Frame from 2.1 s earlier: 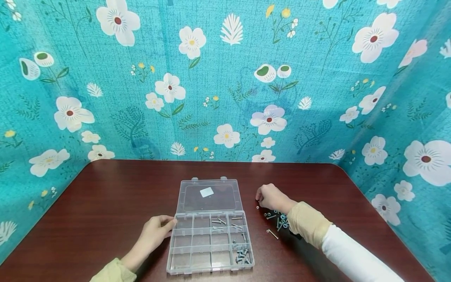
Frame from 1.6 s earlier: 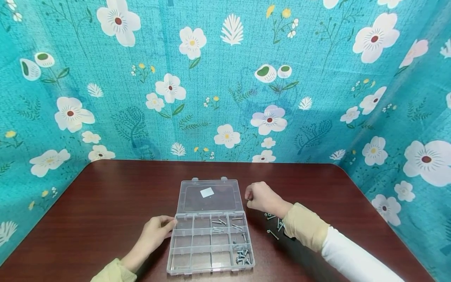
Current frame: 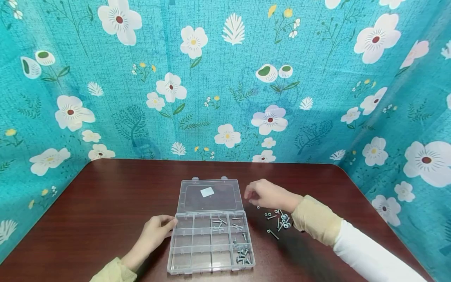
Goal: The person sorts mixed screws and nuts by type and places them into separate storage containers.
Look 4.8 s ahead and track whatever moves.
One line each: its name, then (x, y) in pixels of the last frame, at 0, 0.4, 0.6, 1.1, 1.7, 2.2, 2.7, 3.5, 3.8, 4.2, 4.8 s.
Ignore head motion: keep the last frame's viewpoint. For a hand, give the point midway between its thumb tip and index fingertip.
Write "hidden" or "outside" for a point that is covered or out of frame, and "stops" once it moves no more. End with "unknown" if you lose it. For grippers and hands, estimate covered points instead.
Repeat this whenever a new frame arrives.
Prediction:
short silver screw: (280, 211) (280, 211) (280, 211) (277, 207) (268, 200) (239, 199) (219, 214) hidden hidden hidden hidden
right hand: (252, 201) (271, 199) (278, 202) (280, 207) (272, 200) (241, 200) (223, 216) (261, 207) (274, 206) (283, 207) (282, 211)

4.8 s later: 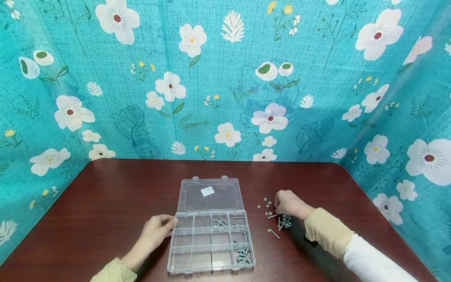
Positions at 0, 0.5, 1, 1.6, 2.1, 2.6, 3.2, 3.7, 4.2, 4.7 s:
short silver screw: (277, 208) (268, 203) (245, 200) (220, 216) hidden hidden hidden hidden hidden hidden
right hand: (282, 211) (272, 204) (249, 202) (226, 217) (252, 212) (273, 210) (291, 219) (291, 222) stops

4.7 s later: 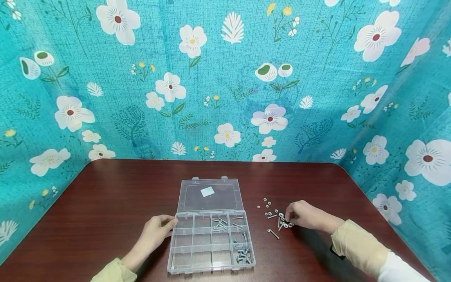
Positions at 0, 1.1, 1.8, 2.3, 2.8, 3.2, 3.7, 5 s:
short silver screw: (288, 220) (253, 210) (222, 220) hidden hidden hidden hidden hidden
long silver screw: (274, 234) (274, 234) (274, 234) (274, 234) (272, 232) (272, 232) (252, 225) (224, 240)
right hand: (292, 222) (258, 211) (230, 213) (257, 221) (276, 232) (277, 232) (258, 226) (265, 215)

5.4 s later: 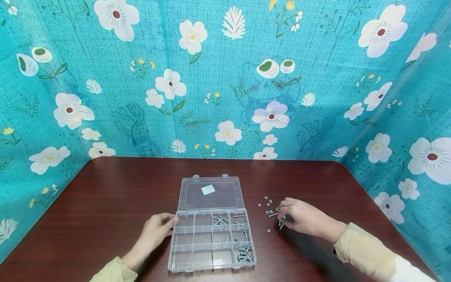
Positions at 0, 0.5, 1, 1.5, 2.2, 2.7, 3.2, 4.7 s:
long silver screw: (282, 226) (281, 226) (270, 226) (239, 222) (228, 240) stops
long silver screw: (280, 222) (280, 222) (280, 222) (280, 222) (280, 222) (280, 222) (280, 222) (234, 221)
right hand: (284, 222) (285, 230) (277, 228) (246, 225) (236, 227) (263, 215) (280, 220) (240, 224)

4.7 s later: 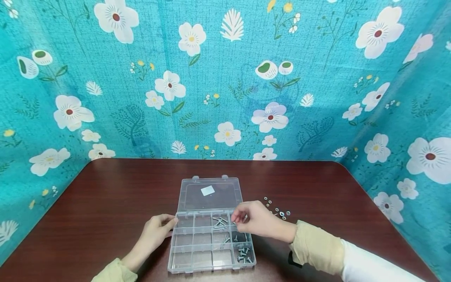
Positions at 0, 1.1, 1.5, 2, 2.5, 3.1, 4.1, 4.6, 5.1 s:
long silver screw: (234, 222) (225, 237) (225, 237) (225, 237) (225, 237) (225, 237) hidden hidden hidden
long silver screw: hidden (272, 216) (272, 216) (272, 216) (268, 220) (237, 221) (219, 238) stops
right hand: (239, 224) (262, 209) (273, 212) (276, 219) (273, 221) (242, 222) (243, 223) (263, 224) (270, 233)

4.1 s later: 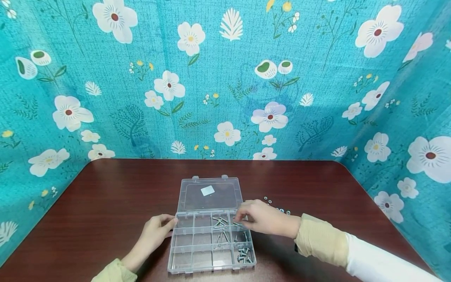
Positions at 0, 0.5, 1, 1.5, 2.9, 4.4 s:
large silver nut: (290, 231) (290, 231) (290, 231) (290, 231) (290, 231) (274, 232)
right hand: (243, 223) (263, 224) (270, 233) (270, 236) (256, 249) (277, 236)

